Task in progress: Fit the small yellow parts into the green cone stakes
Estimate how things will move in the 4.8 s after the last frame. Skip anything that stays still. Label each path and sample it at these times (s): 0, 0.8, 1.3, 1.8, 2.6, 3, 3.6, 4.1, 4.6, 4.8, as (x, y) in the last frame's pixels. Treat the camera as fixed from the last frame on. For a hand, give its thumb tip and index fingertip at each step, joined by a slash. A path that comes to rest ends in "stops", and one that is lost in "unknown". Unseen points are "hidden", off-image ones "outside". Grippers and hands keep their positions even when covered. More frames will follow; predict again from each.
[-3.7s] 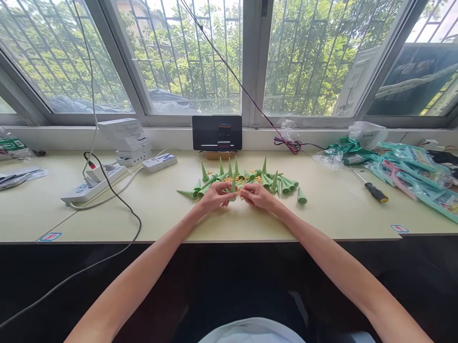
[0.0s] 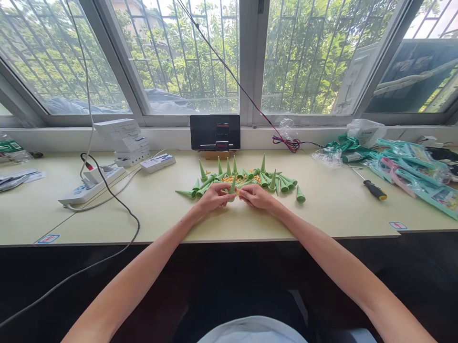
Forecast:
green cone stake: (233, 187) (231, 186) (235, 187) (237, 197) (202, 161) (188, 167) (189, 172) stops
small yellow part: (238, 191) (236, 191) (241, 194) (242, 202) (209, 167) (193, 171) (193, 176) hidden hidden hidden
left hand: (236, 196)/(235, 197) (236, 194)/(237, 193) (239, 196)/(236, 192) (240, 202)/(236, 200) (208, 169)/(205, 170) (194, 174)/(190, 174) (195, 179)/(189, 179) (192, 178)/(187, 176) (191, 184)/(188, 192) (190, 184)/(188, 196)
right hand: (238, 191)/(244, 201) (237, 191)/(242, 200) (240, 185)/(241, 183) (240, 185)/(243, 191) (244, 180)/(242, 192) (242, 182)/(242, 195) (241, 184)/(243, 198) stops

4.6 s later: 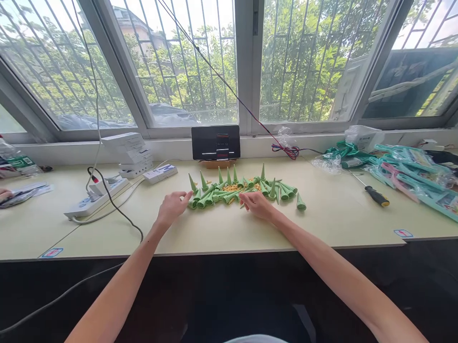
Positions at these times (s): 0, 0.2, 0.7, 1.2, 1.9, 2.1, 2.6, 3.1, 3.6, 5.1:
green cone stake: hidden hidden hidden hidden (235, 205) (237, 206) (239, 203) (222, 195) stops
left hand: (193, 193)/(190, 201) (192, 194)/(190, 205) (188, 191)/(185, 196) (225, 194)/(228, 186) (238, 210)/(241, 192) (239, 215)/(242, 193) (241, 210)/(242, 209) (226, 192)/(226, 197) (224, 191)/(223, 195) (223, 190)/(223, 196)
right hand: (240, 194)/(244, 209) (240, 195)/(244, 208) (239, 195)/(245, 209) (239, 198)/(247, 208) (237, 199)/(244, 204) (239, 198)/(245, 204) (240, 195)/(245, 202) (242, 191)/(244, 198) (239, 199)/(239, 203) (236, 204)/(234, 208)

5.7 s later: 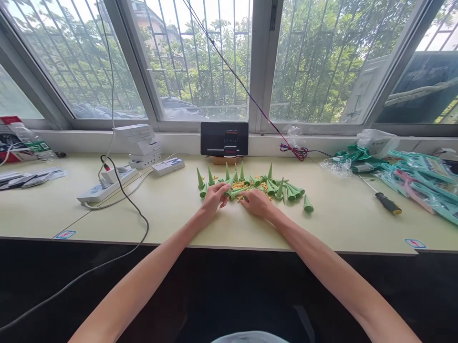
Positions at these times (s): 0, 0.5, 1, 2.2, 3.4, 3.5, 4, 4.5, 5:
green cone stake: (229, 192) (229, 193) (231, 193) (235, 185) stops
small yellow part: (240, 199) (237, 200) (235, 199) (245, 188) stops
left hand: (230, 185)/(229, 191) (231, 185)/(230, 192) (231, 186)/(230, 192) (236, 189)/(234, 192) (239, 190)/(238, 193) stops
right hand: (242, 200)/(239, 197) (240, 202)/(238, 204) (238, 200)/(238, 203) (249, 191)/(248, 189) (245, 195)/(242, 194) (244, 195)/(242, 194) (244, 194)/(244, 194) stops

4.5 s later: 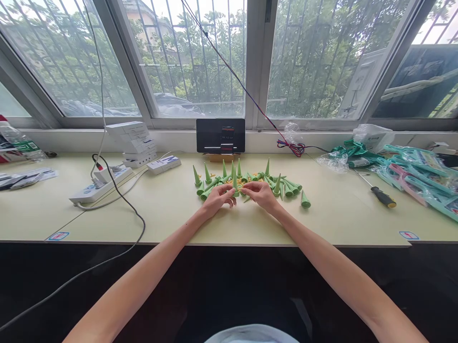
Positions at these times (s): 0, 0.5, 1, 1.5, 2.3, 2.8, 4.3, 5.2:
right hand: (241, 189)/(242, 190) (241, 190)/(243, 191) (243, 189)/(243, 194) (242, 191)/(243, 193) (244, 190)/(245, 197) (241, 191)/(243, 193) (241, 189)/(245, 200) (241, 190)/(247, 200)

